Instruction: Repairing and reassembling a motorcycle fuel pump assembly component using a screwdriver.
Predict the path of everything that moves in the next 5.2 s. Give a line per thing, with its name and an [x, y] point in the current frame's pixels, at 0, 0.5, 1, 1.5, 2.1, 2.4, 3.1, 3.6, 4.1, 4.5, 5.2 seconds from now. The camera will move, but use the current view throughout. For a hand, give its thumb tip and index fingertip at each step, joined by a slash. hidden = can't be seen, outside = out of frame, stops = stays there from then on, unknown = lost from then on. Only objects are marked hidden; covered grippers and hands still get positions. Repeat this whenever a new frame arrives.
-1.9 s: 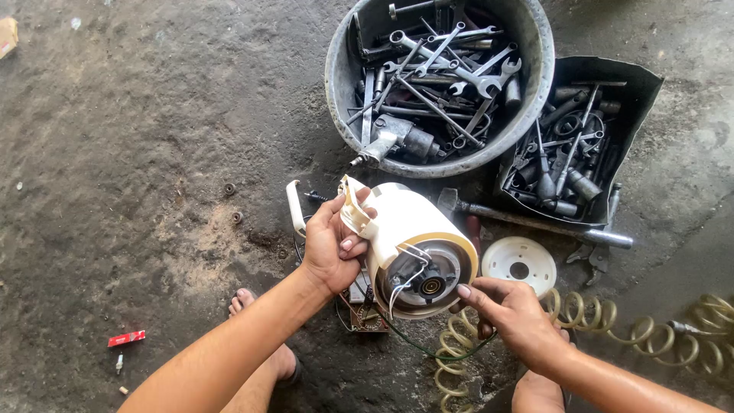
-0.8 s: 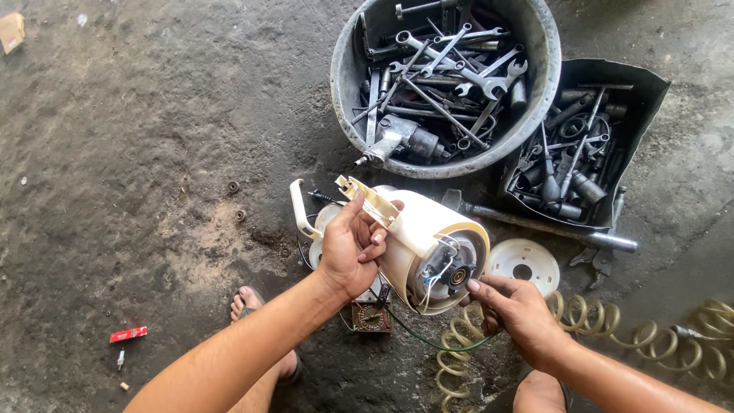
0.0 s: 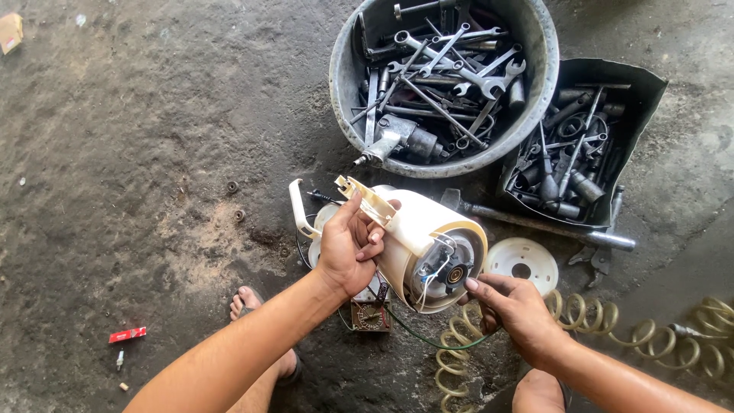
white electric kettle body: [422, 247] [422, 246] [426, 233] [414, 226] [415, 228] [414, 230] [405, 237] [405, 239] [404, 241] [404, 241] [402, 235]
black test probe with green wire: [475, 291] [475, 292] [472, 296] [488, 276] [456, 277] [469, 276] [470, 270] [463, 265] [469, 270] [472, 270] [456, 263]
small black switch with white wires: hidden hidden [365, 181] [400, 224] [422, 249] [435, 259] [434, 256] [436, 259] [434, 261] [434, 261] [431, 254]
left hand: [353, 190]/[385, 202] [354, 191]/[387, 203] [384, 214]/[402, 206] [424, 272]/[432, 251] [448, 280]/[449, 268] [460, 280]/[458, 271] [459, 268]/[456, 246] [462, 267]/[459, 251] [461, 270]/[456, 250] [462, 269]/[458, 251] [442, 284]/[441, 274]
right hand: [471, 281]/[463, 297] [471, 282]/[461, 297] [474, 286]/[463, 286] [490, 273]/[474, 267] [460, 296]/[453, 257] [474, 292]/[464, 252] [474, 283]/[459, 251] [472, 280]/[455, 246] [474, 280]/[457, 250] [474, 284]/[472, 254] [445, 270]/[439, 241]

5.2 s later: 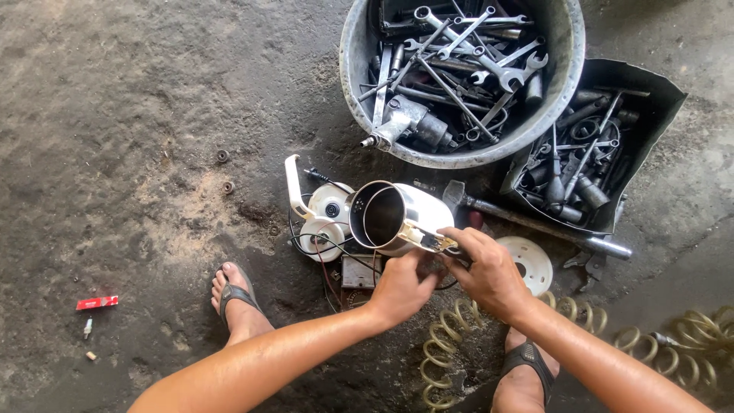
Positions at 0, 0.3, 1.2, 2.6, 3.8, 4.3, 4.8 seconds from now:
white electric kettle body: [400, 219] [397, 220] [390, 215] [388, 221] [388, 231] stops
red-handled screwdriver: [475, 223] [475, 223] [475, 223] [475, 223] [569, 251] [559, 255] [522, 273]
black test probe with green wire: [456, 255] [439, 262] [449, 254] [455, 289] stops
small black switch with white wires: [429, 241] [416, 250] hidden [417, 244] [443, 246] stops
left hand: [437, 272]/[436, 262] [406, 279]/[403, 263] [422, 253]/[434, 229] [411, 249]/[420, 231] [438, 262]/[431, 242] [439, 259]/[442, 240] [441, 260]/[441, 243]
right hand: [445, 260]/[442, 230] [427, 269]/[433, 244] [436, 260]/[442, 233] [473, 264]/[477, 252] [571, 252]/[575, 238] [542, 261]/[549, 243] [515, 280]/[545, 245]

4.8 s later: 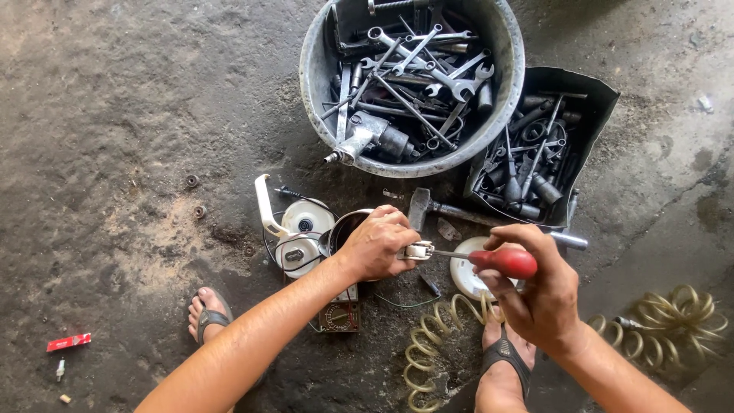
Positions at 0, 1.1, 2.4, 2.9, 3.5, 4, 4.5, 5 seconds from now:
red-handled screwdriver: [486, 259] [461, 261] [446, 244] [454, 240] [436, 231] [444, 237] [445, 239] [442, 228]
small black switch with white wires: [417, 251] [402, 241] [393, 236] stops
left hand: [416, 261]/[414, 245] [401, 256]/[402, 237] [396, 251]/[400, 230] stops
right hand: [482, 268]/[503, 232] [460, 287]/[471, 253] [418, 249]/[431, 231] [432, 247]/[431, 234] [417, 240]/[415, 226] [420, 242]/[420, 229] [424, 242]/[428, 229] [428, 239]/[427, 214]

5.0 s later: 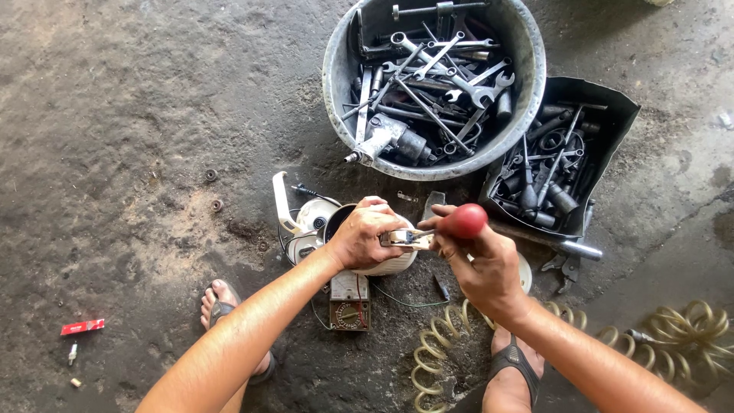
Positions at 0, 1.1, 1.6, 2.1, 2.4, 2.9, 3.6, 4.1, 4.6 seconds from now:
white electric kettle body: [373, 241] [373, 242] [373, 242] [370, 242] [369, 242] [370, 244] [383, 245] [385, 246] [391, 254]
red-handled screwdriver: [455, 225] [475, 228] [505, 205] [435, 274] stops
small black switch with white wires: [403, 237] [404, 237] [403, 236] [400, 238] [405, 241] [435, 237] [509, 251] stops
small white plastic piece: hidden hidden hidden hidden hidden [429, 235] [520, 242] hidden hidden
left hand: [406, 253]/[410, 230] [407, 253]/[410, 231] [407, 251]/[409, 231] [402, 252]/[406, 231] [408, 254]/[410, 232] [405, 255]/[409, 236] [434, 272]/[431, 243] [440, 279]/[438, 238] [452, 218]/[444, 198]
right hand: [439, 242]/[438, 217] [443, 241]/[444, 220] [482, 228]/[484, 218] [454, 278]/[457, 283] [416, 257]/[412, 225] [430, 245]/[430, 228] [524, 244]/[519, 231] [521, 242]/[509, 245] [517, 242]/[506, 245]

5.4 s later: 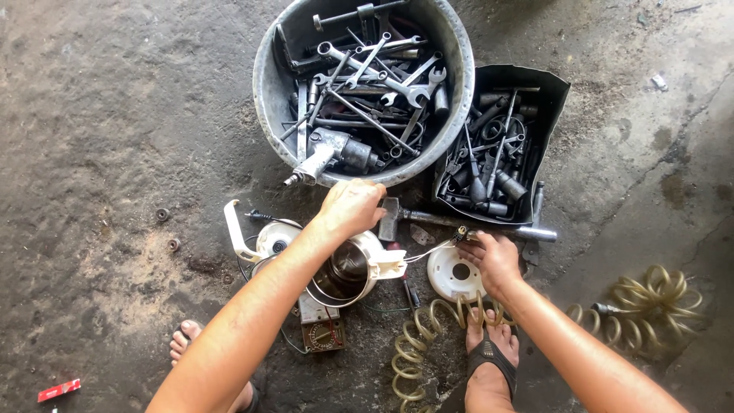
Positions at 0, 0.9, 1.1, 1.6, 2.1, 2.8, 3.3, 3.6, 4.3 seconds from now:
round metal basin of wrenches: [364, 89] [359, 88] [348, 80] [338, 82] stops
small white plastic piece: hidden [479, 230] [476, 230] [472, 235] [510, 255] [503, 271] [497, 274] [462, 276] [477, 270]
left hand: [384, 214]/[377, 199] [367, 185]/[372, 182] [321, 166]/[325, 165] [361, 164]/[363, 167] [405, 177]/[405, 177] [411, 175]/[409, 173] [412, 182]/[415, 175] [422, 191]/[436, 181] [381, 355]/[378, 355]
right hand: [482, 231]/[479, 234] [484, 226]/[481, 224] [479, 226]/[474, 225] [474, 231]/[465, 232] [515, 250]/[505, 249] [510, 266]/[498, 267] [502, 270]/[491, 271] [468, 270]/[460, 272] [479, 262]/[472, 263]

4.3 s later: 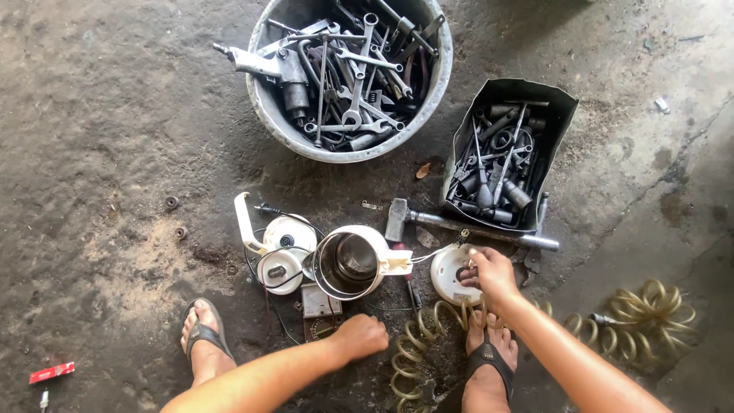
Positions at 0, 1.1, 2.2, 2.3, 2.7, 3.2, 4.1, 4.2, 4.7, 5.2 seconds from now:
white electric kettle body: [352, 262] [352, 262] [367, 265] [366, 260] [351, 251] [354, 262] [370, 255] [369, 257] [363, 261] [363, 261]
small black switch with white wires: [463, 235] [443, 272] [433, 258] [432, 263] [426, 263] [414, 265] [406, 265] [400, 269] [376, 316] [372, 314]
left hand: [375, 338]/[372, 339] [411, 318]/[412, 313] [341, 269]/[342, 261] [340, 260]/[338, 256] [321, 243]/[336, 231] [342, 236]/[379, 227] [351, 240]/[346, 198] [351, 255]/[346, 220] [369, 335]/[380, 301] [362, 324]/[370, 303]
right hand: [473, 251]/[467, 252] [441, 283]/[446, 268] [434, 278]/[438, 257] [433, 282]/[438, 262] [424, 282]/[430, 263] [412, 282]/[420, 269] [403, 280]/[412, 265] [397, 285]/[408, 269] [385, 333]/[387, 305] [389, 326]/[384, 304]

